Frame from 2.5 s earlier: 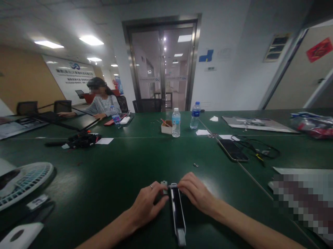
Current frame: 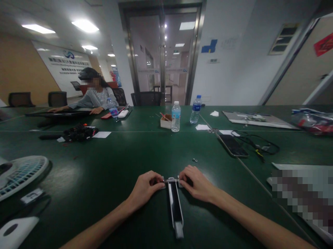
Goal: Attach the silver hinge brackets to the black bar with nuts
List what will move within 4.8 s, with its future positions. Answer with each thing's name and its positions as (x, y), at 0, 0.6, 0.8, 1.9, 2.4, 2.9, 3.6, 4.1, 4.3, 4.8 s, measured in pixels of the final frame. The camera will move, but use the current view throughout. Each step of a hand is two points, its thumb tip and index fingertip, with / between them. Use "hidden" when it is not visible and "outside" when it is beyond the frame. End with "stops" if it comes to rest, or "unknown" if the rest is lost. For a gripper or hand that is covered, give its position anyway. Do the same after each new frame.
small metal nut: (194, 160) hidden hidden (179, 179) stops
right hand: (182, 181)/(182, 182) (191, 166)/(188, 165) (194, 160)/(193, 159) (182, 182)/(181, 181) stops

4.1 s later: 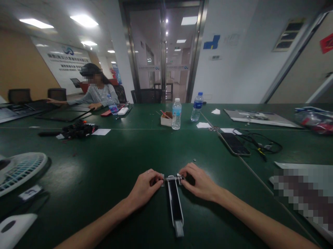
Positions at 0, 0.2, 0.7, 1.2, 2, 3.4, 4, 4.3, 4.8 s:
small metal nut: (195, 160) (195, 160) (195, 160) (195, 160) hidden (180, 178) stops
right hand: (183, 180)/(181, 178) (183, 179)/(182, 180) (183, 179)/(181, 178) (183, 180)/(181, 178) (192, 161)/(192, 161) (184, 180)/(181, 179) stops

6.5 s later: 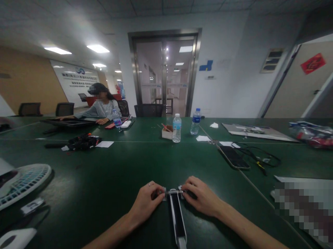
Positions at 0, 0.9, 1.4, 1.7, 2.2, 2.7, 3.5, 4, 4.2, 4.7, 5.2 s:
black bar with silver frame: (177, 218) (178, 217) (178, 218) (179, 218) (179, 218) (176, 218) (185, 192) hidden hidden hidden hidden
silver hinge bracket: (164, 194) (165, 193) (165, 193) (165, 193) (165, 193) (165, 194) (176, 176) (197, 147) stops
silver hinge bracket: (181, 192) (182, 190) (181, 191) (182, 191) (182, 192) (184, 190) (193, 173) hidden hidden hidden hidden
right hand: (185, 194)/(182, 192) (186, 194)/(183, 191) (186, 193)/(183, 191) (185, 194)/(183, 191) (186, 195)/(183, 191) (169, 209)/(167, 196) (185, 185)/(178, 175) (201, 149)/(198, 147) (200, 147)/(199, 143) stops

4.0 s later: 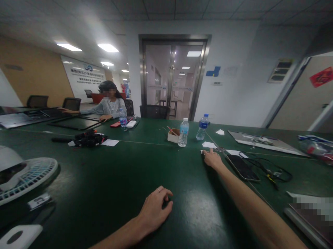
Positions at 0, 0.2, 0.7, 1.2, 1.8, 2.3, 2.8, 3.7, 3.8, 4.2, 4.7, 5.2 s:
left hand: (170, 202)/(172, 199) (170, 204)/(173, 200) (170, 205)/(173, 201) (170, 207)/(174, 203) (170, 207)/(174, 205) stops

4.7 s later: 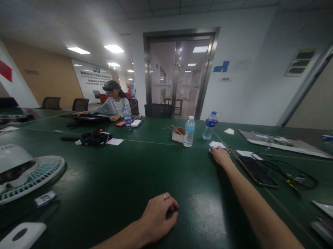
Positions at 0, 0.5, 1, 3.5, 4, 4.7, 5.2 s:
silver hinge bracket: (211, 150) (211, 150) (211, 151) (210, 152) (209, 153) (209, 152) (202, 151)
right hand: (212, 152)/(211, 151) (209, 154)/(209, 154) (216, 151)/(225, 150) (215, 153)/(225, 152) (216, 153)/(228, 152) (217, 157)/(224, 156) (215, 157)/(220, 158)

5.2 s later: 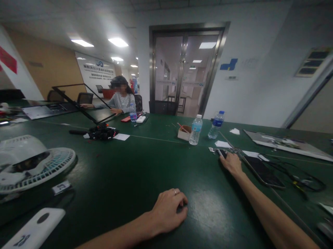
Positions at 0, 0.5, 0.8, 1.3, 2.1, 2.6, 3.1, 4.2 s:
black bar with silver frame: (223, 156) (221, 156) (222, 155) (220, 154) (224, 153) (228, 158) hidden (194, 219)
right hand: (221, 155)/(225, 156) (219, 156)/(223, 157) (219, 157)/(223, 158) (220, 156)/(222, 154) (221, 155)/(223, 151) (228, 153)/(228, 156) unknown

